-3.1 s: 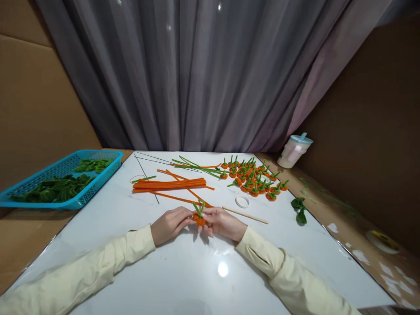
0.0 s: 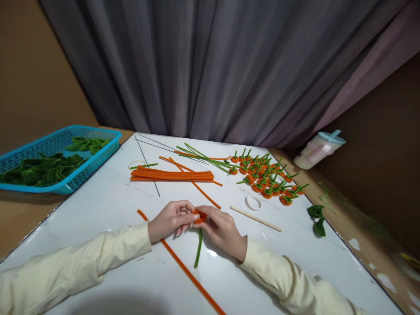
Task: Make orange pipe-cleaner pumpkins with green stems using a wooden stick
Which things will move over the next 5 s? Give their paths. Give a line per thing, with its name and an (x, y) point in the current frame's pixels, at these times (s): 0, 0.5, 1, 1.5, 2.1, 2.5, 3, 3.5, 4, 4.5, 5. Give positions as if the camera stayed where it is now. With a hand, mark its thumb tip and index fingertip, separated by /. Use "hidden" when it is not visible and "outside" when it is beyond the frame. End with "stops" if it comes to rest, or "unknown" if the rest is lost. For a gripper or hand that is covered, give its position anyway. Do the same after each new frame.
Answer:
orange pipe-cleaner pumpkin with green stem: (199, 217) (201, 215) (201, 220) (201, 222) (202, 212) (200, 213) (198, 217) (196, 225) (196, 226) (199, 220) (198, 227)
right hand: (200, 223)/(195, 210) (201, 220)/(198, 211) (199, 224)/(197, 217) (201, 211)/(203, 215) (203, 209)/(197, 210) (204, 213)/(201, 217) (202, 218)/(200, 222) (202, 223)/(200, 228) (205, 222)/(203, 227) (204, 229)/(202, 224) (197, 227)/(202, 228)

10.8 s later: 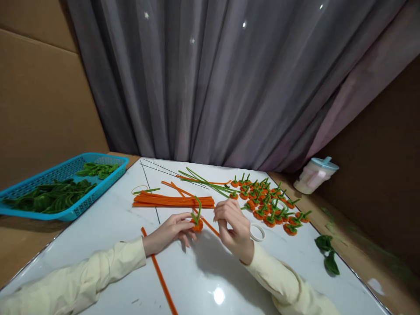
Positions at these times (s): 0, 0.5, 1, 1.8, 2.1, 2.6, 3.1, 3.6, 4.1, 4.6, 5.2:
orange pipe-cleaner pumpkin with green stem: (197, 224) (196, 228) (196, 227) (205, 260) (201, 238) (201, 236) (200, 251) (198, 249) (199, 250) stops
wooden stick: hidden (260, 253) (260, 253) (260, 253) (260, 253) (233, 233) (206, 238) (209, 239) (213, 240) (211, 243) (208, 247)
left hand: (198, 224)/(200, 223) (198, 226)/(198, 228) (197, 226)/(197, 227) (206, 258)/(210, 252) (202, 237)/(205, 232) (203, 238)/(204, 231) (205, 247)/(207, 245) (202, 243)/(205, 244) (201, 246)/(205, 246) (202, 246)/(204, 247) (203, 246)/(202, 247)

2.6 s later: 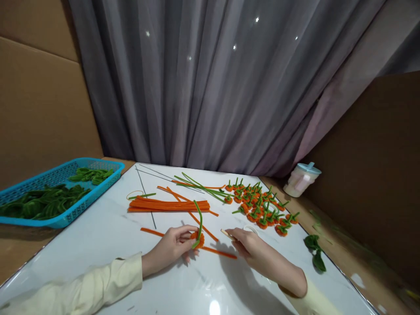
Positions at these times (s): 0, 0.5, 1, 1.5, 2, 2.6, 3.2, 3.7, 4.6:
orange pipe-cleaner pumpkin with green stem: (198, 239) (197, 252) (195, 252) (196, 252) (196, 254) (196, 255) (195, 248) (194, 245) (192, 247)
wooden stick: (228, 234) (203, 239) (205, 240) (209, 241) (207, 244) (204, 248) (203, 245) (202, 246) hidden
left hand: (200, 240)/(201, 234) (202, 248)/(203, 247) (199, 245)/(201, 246) (197, 248)/(202, 248) (198, 248)/(200, 249) (200, 247)/(198, 249) (199, 243)/(197, 243) stops
right hand: (234, 239)/(223, 238) (209, 243)/(196, 239) (207, 244)/(213, 249) (215, 243)/(218, 247) unknown

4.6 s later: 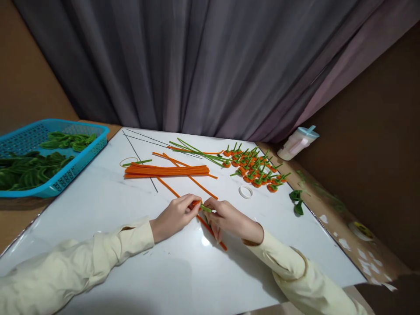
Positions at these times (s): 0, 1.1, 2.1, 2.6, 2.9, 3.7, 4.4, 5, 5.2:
orange pipe-cleaner pumpkin with green stem: (196, 206) (201, 209) (203, 209) (200, 211) (199, 210) (200, 207) (202, 208) (200, 214) (204, 211)
wooden stick: hidden (241, 232) (243, 227) (248, 236) (245, 236) (222, 193) (242, 201) stops
left hand: (198, 204)/(203, 203) (204, 218)/(210, 198) (201, 212)/(212, 198) (197, 209)/(211, 207) (196, 208)/(209, 207) (194, 207)/(210, 200) (199, 205)/(206, 205) (210, 205)/(202, 214) (211, 201)/(208, 208)
right hand: (208, 215)/(205, 214) (202, 209)/(206, 216) (205, 208)/(212, 223) (205, 214)/(212, 224) (206, 213)/(209, 222) (219, 195)/(214, 196) (202, 208)/(204, 213) (216, 227)/(201, 223) (223, 219)/(206, 216)

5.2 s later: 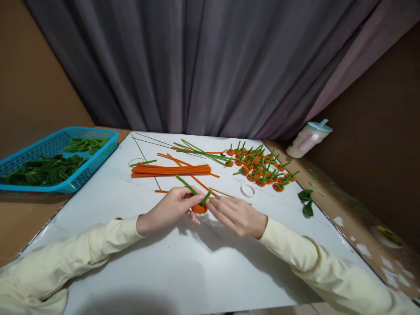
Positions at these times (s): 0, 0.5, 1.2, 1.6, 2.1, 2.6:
orange pipe-cleaner pumpkin with green stem: (199, 207) (201, 201) (202, 204) (203, 199) (200, 199) (199, 203)
left hand: (207, 198)/(204, 205) (199, 199)/(200, 196) (205, 193)/(202, 197) (203, 195)/(203, 202) (200, 193)/(198, 202) (200, 196)/(194, 204)
right hand: (217, 215)/(202, 212) (206, 197)/(203, 205) (207, 198)/(209, 205) (211, 195)/(208, 202) (213, 202)/(204, 196) (208, 203)/(203, 200)

